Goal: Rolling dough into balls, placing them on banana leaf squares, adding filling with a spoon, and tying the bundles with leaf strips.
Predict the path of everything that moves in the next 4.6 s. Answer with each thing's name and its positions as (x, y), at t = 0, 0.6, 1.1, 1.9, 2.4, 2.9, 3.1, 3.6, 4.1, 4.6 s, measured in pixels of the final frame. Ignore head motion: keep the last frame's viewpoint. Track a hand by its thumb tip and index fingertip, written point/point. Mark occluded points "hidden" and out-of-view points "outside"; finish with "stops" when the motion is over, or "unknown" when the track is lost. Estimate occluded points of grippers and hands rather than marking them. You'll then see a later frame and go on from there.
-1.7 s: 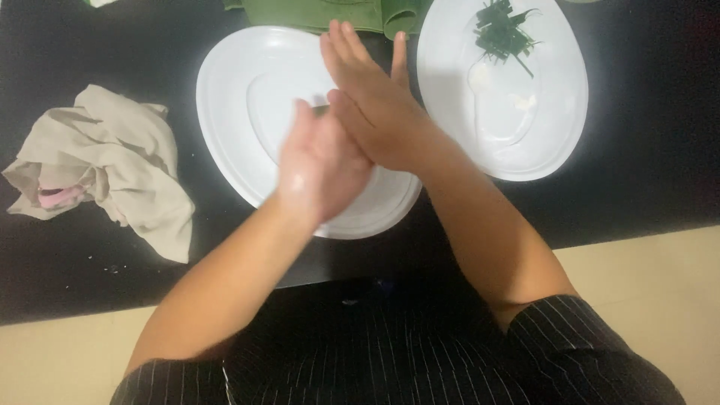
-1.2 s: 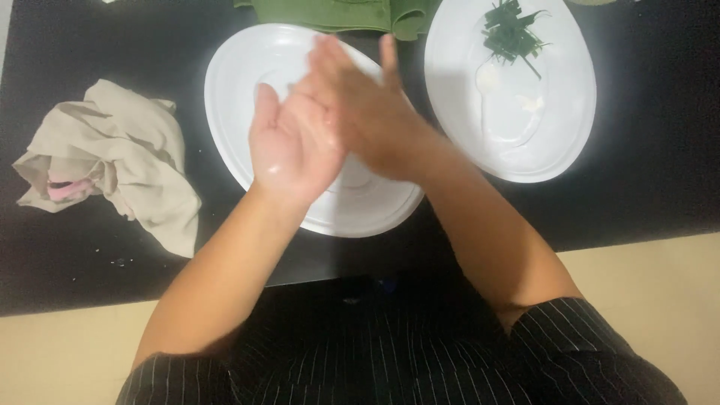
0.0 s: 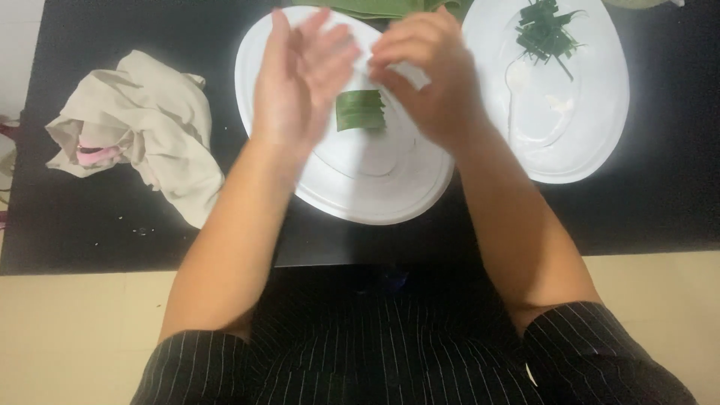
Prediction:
small banana leaf square: (360, 110) (351, 112) (361, 112) (364, 78) (355, 79) (343, 74) (334, 69) (323, 56) (335, 53) (350, 67)
small white dough ball: hidden (358, 110) (363, 113) (363, 81) (352, 80) (342, 75) (334, 68) hidden hidden hidden
white plastic spoon: (511, 101) (511, 101) (511, 101) (511, 101) (525, 103) (421, 43) (376, 63) (355, 77) (358, 80) (368, 84)
left hand: (280, 21)/(333, 18) (343, 107)/(339, 106) (336, 96)/(334, 114) (339, 77)/(358, 59) (331, 80)/(354, 66) (316, 76)/(338, 62) (309, 71)/(328, 63) (294, 63)/(316, 40) (307, 60)/(325, 35) (323, 59)/(348, 45)
right hand: (364, 77)/(373, 75) (364, 108)/(357, 115) (373, 94)/(376, 101) (385, 66)/(390, 68) (518, 103)/(550, 117) (441, 47)/(426, 43) (389, 78)/(376, 56) (372, 92)/(347, 66) (377, 97)/(347, 73) (389, 98)/(354, 83)

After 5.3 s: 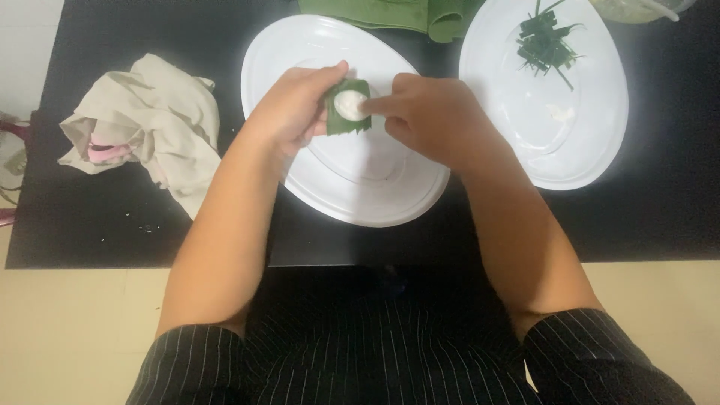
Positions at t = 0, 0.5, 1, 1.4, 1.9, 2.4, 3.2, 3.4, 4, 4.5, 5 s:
small banana leaf square: (349, 107) (354, 65) (347, 67) (346, 69) (344, 70) (340, 76) (360, 92) (357, 86) (354, 91) (347, 88) (350, 87)
small white dough ball: hidden hidden hidden hidden (350, 71) (343, 72) (363, 89) (361, 83) (358, 89) stops
white plastic spoon: (377, 109) (380, 71) (377, 75) (377, 76) (376, 73) (408, 46) (539, 127) stops
white plastic spoon with yellow smear: (652, 7) (652, 7) (652, 7) (652, 7) (652, 7) (652, 7) (652, 7) (652, 7) outside outside outside
left hand: (345, 61)/(352, 88) (343, 62)/(356, 39) (347, 74)/(352, 39) (346, 76)/(354, 41) (342, 75)/(352, 50) (335, 73)/(348, 46) (340, 72)/(363, 66) (337, 70)/(355, 61) (345, 86)/(363, 75) stops
right hand: (396, 112)/(364, 107) (402, 83)/(367, 68) (400, 88)/(364, 72) (400, 89)/(363, 75) (400, 83)/(367, 68) (427, 59)/(396, 45) (545, 119)/(555, 121) (636, 59)/(701, 18) (676, 5)/outside (697, 6)/outside (682, 4)/outside

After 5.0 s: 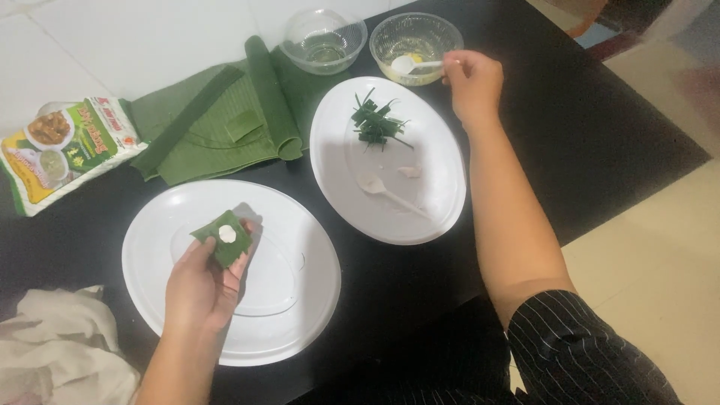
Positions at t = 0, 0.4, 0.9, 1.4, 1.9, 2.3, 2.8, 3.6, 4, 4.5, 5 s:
white plastic spoon with yellow smear: (425, 64) (421, 66) (418, 66) (419, 53) (422, 55) (418, 60) (410, 59) (402, 40) (280, 175) (265, 198) (261, 199)
right hand: (451, 65)/(441, 62) (444, 63)/(435, 62) (447, 62)/(436, 61) (459, 57)/(452, 51) (434, 60)/(430, 52) (430, 64)/(427, 56) (431, 62)/(422, 61) (439, 41)/(435, 33) (330, 151)/(323, 143) (309, 175)/(299, 173) (308, 175)/(297, 175)

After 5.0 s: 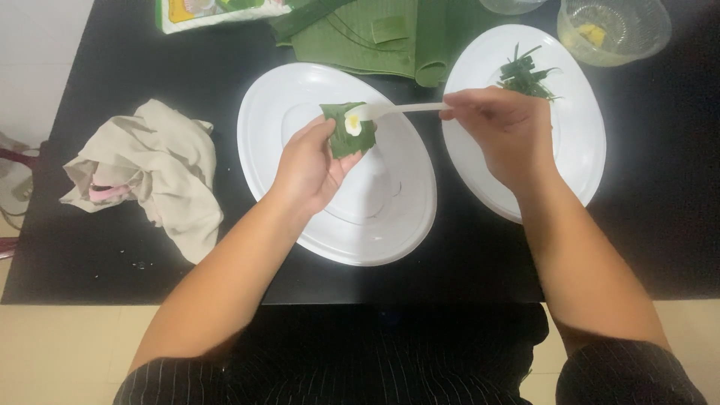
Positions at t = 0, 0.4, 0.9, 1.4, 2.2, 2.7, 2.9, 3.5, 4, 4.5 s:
small banana leaf square: (349, 128) (350, 130) (353, 133) (360, 131) (361, 116) (367, 128) (367, 122) (373, 130) (368, 134) (373, 140)
small white dough ball: (353, 125) (353, 127) (356, 131) (365, 129) (364, 120) (374, 137) (373, 130) hidden hidden hidden
white plastic spoon with yellow smear: (405, 108) (432, 71) (608, 48) (610, 51) (614, 55) stops
left hand: (332, 120)/(353, 111) (338, 126)/(357, 116) (339, 127)/(355, 124) (348, 124)/(363, 117) (341, 117)/(353, 119) (351, 128)/(368, 126) (350, 126)/(369, 114) (362, 136)/(378, 123) (359, 145)/(376, 125) (362, 140)/(379, 130)
right hand: (457, 105)/(448, 99) (505, 72)/(497, 68) (642, 55)/(639, 49) (590, 50)/(589, 38) (406, 123)/(401, 96) (395, 142)/(394, 137) (394, 129)/(398, 133) (391, 130)/(398, 133) (383, 141)/(377, 137) (380, 154)/(380, 150)

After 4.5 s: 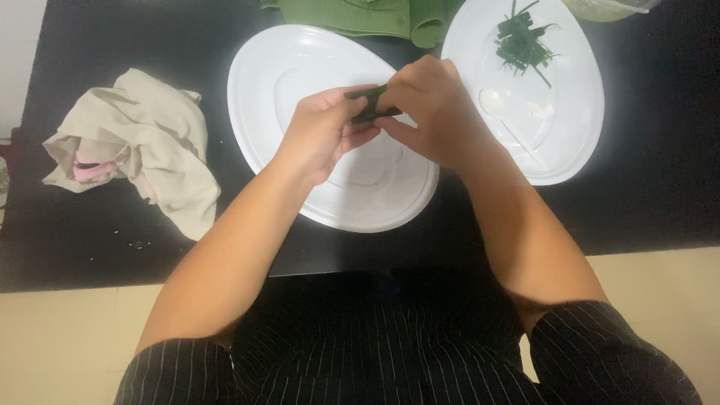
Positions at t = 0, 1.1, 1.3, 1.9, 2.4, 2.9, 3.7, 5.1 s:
small banana leaf square: (372, 102) (369, 91) (370, 94) (368, 98) (345, 72) (310, 55) (359, 69) (361, 100)
thin green leaf strip: outside outside outside outside outside outside (356, 37) (376, 80)
left hand: (362, 101)/(378, 91) (355, 101)/(372, 83) (355, 100)/(375, 85) (369, 98)/(384, 98) (350, 74)/(359, 77) (309, 69)/(319, 50) (355, 82)/(359, 94) (356, 96)/(356, 103)
right hand: (380, 117)/(380, 112) (386, 90)/(382, 96) (390, 88)/(388, 98) (388, 97)/(388, 95) (376, 68)/(367, 83) (362, 10)/(362, 13) (372, 43)/(365, 42) (389, 59)/(388, 42)

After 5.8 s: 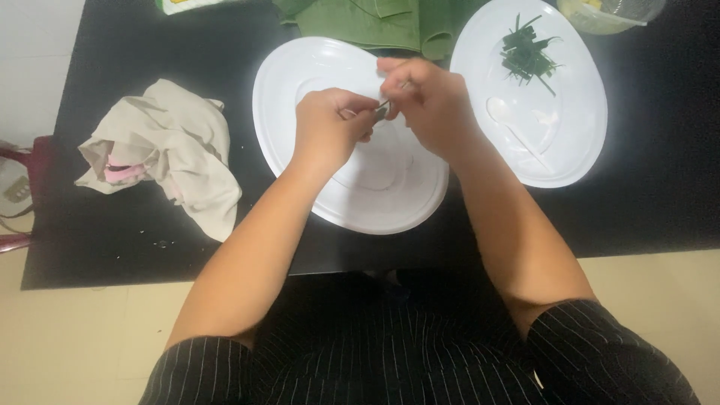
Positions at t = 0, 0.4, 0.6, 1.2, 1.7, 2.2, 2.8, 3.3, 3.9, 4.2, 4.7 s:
small banana leaf square: (375, 115) (363, 80) (369, 84) (374, 98) (378, 110) (357, 76) (367, 92) (364, 110) (369, 109) (370, 110) (374, 91)
thin green leaf strip: (386, 104) (377, 96) (380, 106) (392, 114) (389, 115) (368, 87) (365, 92) (362, 97) (359, 98) (358, 107) (371, 99)
left hand: (367, 115)/(381, 119) (359, 94)/(370, 83) (355, 95)/(366, 100) (374, 108)/(389, 97) (378, 94)/(383, 102) (333, 67)/(337, 66) (313, 65)/(324, 67) (321, 97)/(342, 93) (330, 108)/(344, 101) (333, 109)/(353, 109) (336, 87)/(339, 91)
right hand: (391, 90)/(390, 93) (389, 90)/(391, 99) (388, 105)/(390, 117) (398, 103)/(393, 109) (392, 99)/(389, 103) (389, 89)/(385, 93) (388, 97)/(386, 107) (382, 113)/(376, 119) (375, 116)/(377, 122) (384, 121)/(391, 126) (391, 106)/(392, 114)

